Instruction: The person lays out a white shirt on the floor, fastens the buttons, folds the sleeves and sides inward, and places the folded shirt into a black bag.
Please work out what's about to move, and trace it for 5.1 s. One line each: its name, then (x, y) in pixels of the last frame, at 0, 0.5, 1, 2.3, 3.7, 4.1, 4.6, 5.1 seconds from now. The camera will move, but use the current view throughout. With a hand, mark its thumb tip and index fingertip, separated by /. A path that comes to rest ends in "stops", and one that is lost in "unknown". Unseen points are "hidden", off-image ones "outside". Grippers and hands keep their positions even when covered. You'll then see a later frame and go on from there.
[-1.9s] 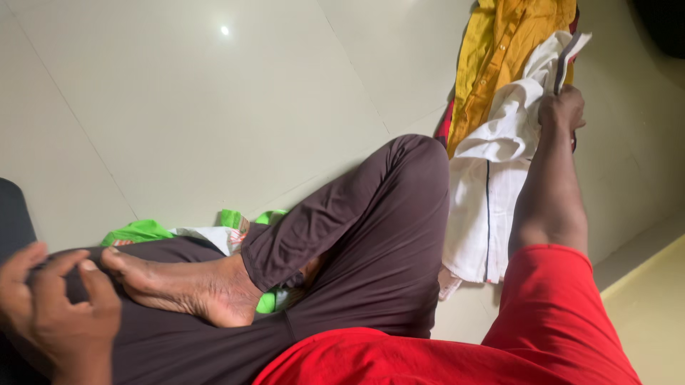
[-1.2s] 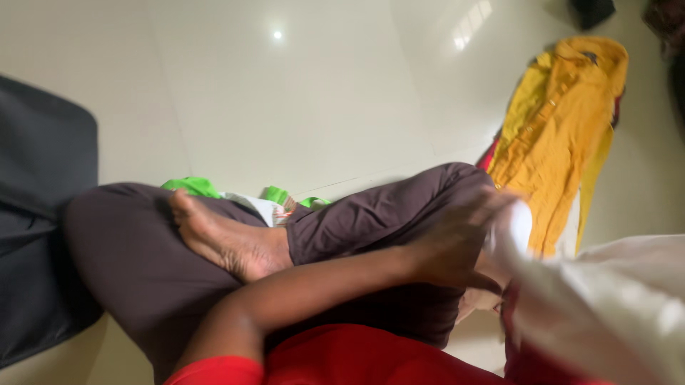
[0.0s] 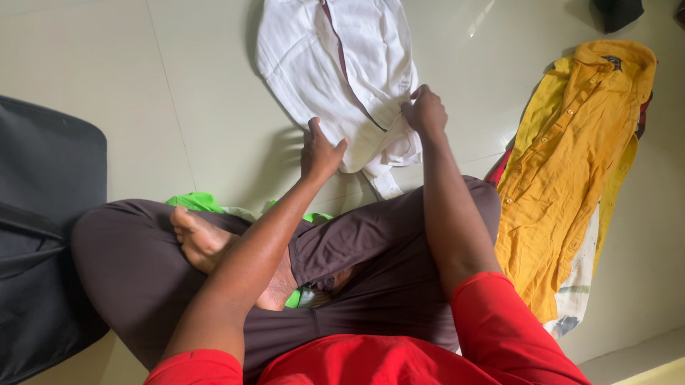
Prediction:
white shirt with red trim: (340, 75) (337, 75) (308, 78) (351, 91) (304, 78) (306, 65) (341, 65) (366, 70)
left hand: (346, 141)/(317, 119) (319, 131)/(317, 124) (289, 110)/(293, 107) (292, 114)/(280, 101) (306, 117)/(291, 112) (270, 112)/(267, 109) (304, 97)/(314, 92) (349, 121)/(359, 123)
right hand: (402, 102)/(416, 96) (406, 86)/(416, 76) (335, 122)/(331, 120) (440, 86)/(447, 82) (326, 93)/(326, 88) (387, 53)/(390, 55) (364, 103)/(361, 77) (383, 88)/(371, 90)

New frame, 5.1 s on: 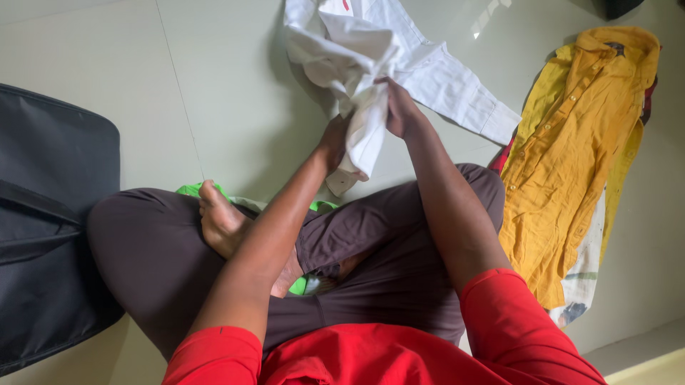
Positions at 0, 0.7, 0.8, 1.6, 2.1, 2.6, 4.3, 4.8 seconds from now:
white shirt with red trim: (364, 62) (330, 61) (324, 64) (323, 44) (318, 54) (323, 71) (316, 76) (316, 76)
left hand: (348, 111)/(358, 115) (161, 77)/(135, 67) (195, 80)/(166, 60) (269, 61)/(238, 26) (289, 90)/(271, 96) (286, 109)/(287, 112) (290, 30)/outside (270, 126)/(238, 93)
right hand: (381, 79)/(369, 81) (354, 141)/(360, 140) (367, 112)/(370, 119) (372, 63)/(385, 39) (351, 88)/(356, 101) (402, 88)/(396, 95) (355, 14)/outside (369, 103)/(375, 100)

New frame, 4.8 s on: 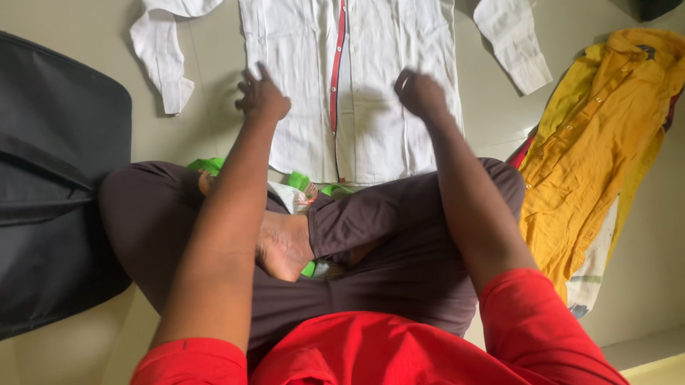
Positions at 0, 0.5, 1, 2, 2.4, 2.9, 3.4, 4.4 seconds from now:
left hand: (291, 107)/(260, 69) (332, 133)/(315, 122) (338, 136)/(330, 127) (346, 132)/(345, 130) (323, 127)/(319, 122) (350, 132)/(350, 129) stops
right hand: (396, 91)/(401, 88) (357, 130)/(365, 123) (368, 123)/(363, 116) (352, 135)/(349, 131) (368, 132)/(365, 124) (362, 135)/(362, 121) stops

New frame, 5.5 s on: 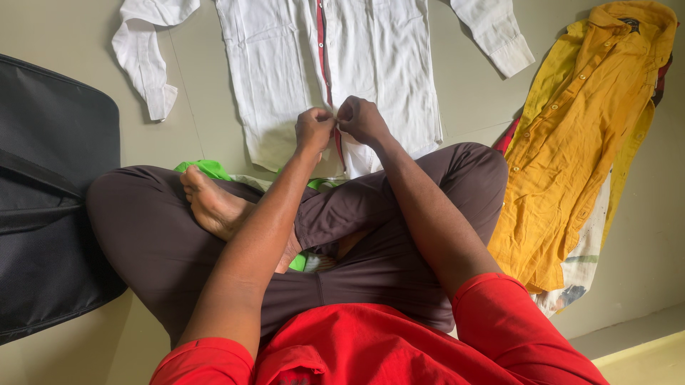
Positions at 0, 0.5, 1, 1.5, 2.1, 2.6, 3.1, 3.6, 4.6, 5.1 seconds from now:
white shirt with red trim: (330, 59) (329, 59) (329, 50) (325, 48) (321, 50) (328, 47) (326, 48) (320, 43) stops
left hand: (335, 119)/(332, 117) (331, 123)/(326, 117) (332, 139)/(324, 133) (249, 99)/(232, 99) (239, 102)/(213, 92) (327, 139)/(318, 133) (318, 142)/(321, 139) (316, 129)/(302, 112) (305, 72)/(302, 69) (305, 73)/(307, 74)
right hand: (342, 125)/(343, 116) (343, 125)/(345, 120) (351, 154)/(349, 144) (427, 80)/(448, 72) (410, 76)/(407, 68) (330, 149)/(338, 145) (334, 140)/(341, 144) (341, 132)/(350, 136) (332, 72)/(340, 69) (312, 85)/(323, 69)

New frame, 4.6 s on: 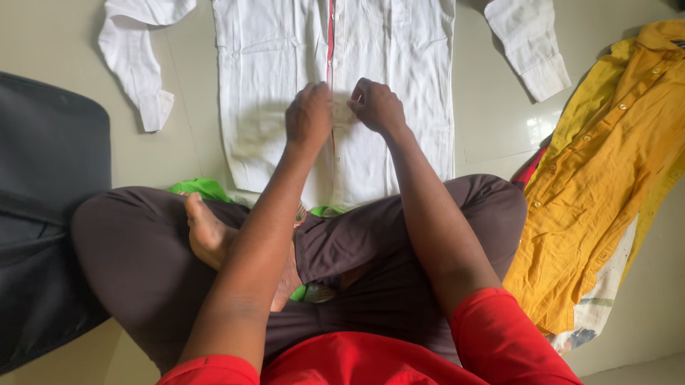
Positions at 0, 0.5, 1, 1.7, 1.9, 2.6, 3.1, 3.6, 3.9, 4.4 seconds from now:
left hand: (325, 103)/(322, 100) (325, 105)/(326, 105) (330, 113)/(329, 109) (344, 110)/(340, 108) (344, 108)/(341, 107) (342, 107)/(335, 99) (341, 103)/(338, 100) (338, 102)/(334, 99) (339, 106)/(341, 100) (333, 107)/(335, 102)
right hand: (352, 104)/(360, 101) (332, 118)/(344, 103) (341, 118)/(348, 108) (357, 109)/(353, 106) (351, 107)/(347, 109) (353, 111)/(350, 107) (346, 111)/(348, 108) (353, 106)/(352, 98) (351, 109)/(353, 96) (366, 109)/(365, 103)

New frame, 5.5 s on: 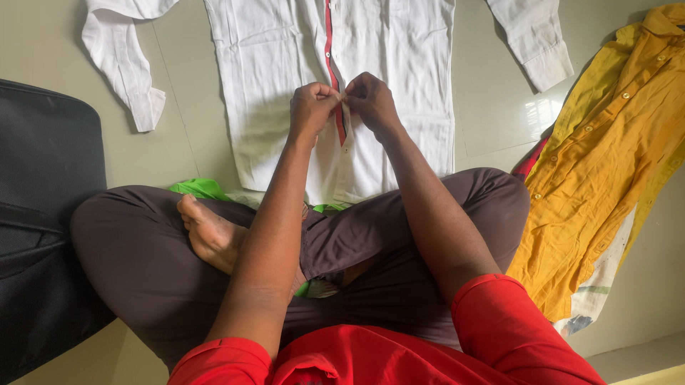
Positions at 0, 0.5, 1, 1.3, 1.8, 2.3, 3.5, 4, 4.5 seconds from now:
white shirt with red trim: (335, 64) (334, 65) (334, 64) (333, 65) (335, 65) (334, 69) (339, 80) (332, 84) (337, 86)
left hand: (337, 98)/(336, 96) (335, 100)/(335, 96) (336, 99)/(333, 96) (336, 99)/(334, 98) (335, 95)/(333, 96) (333, 100)/(329, 92) (347, 145)/(305, 101) (326, 103)/(327, 101) (324, 102)/(324, 99)
right hand: (347, 98)/(350, 92) (345, 100)/(348, 94) (345, 95)/(347, 93) (344, 98)/(349, 90) (341, 102)/(347, 93) (344, 106)/(343, 98) (367, 142)/(387, 79) (329, 112)/(339, 99) (342, 115)/(343, 96)

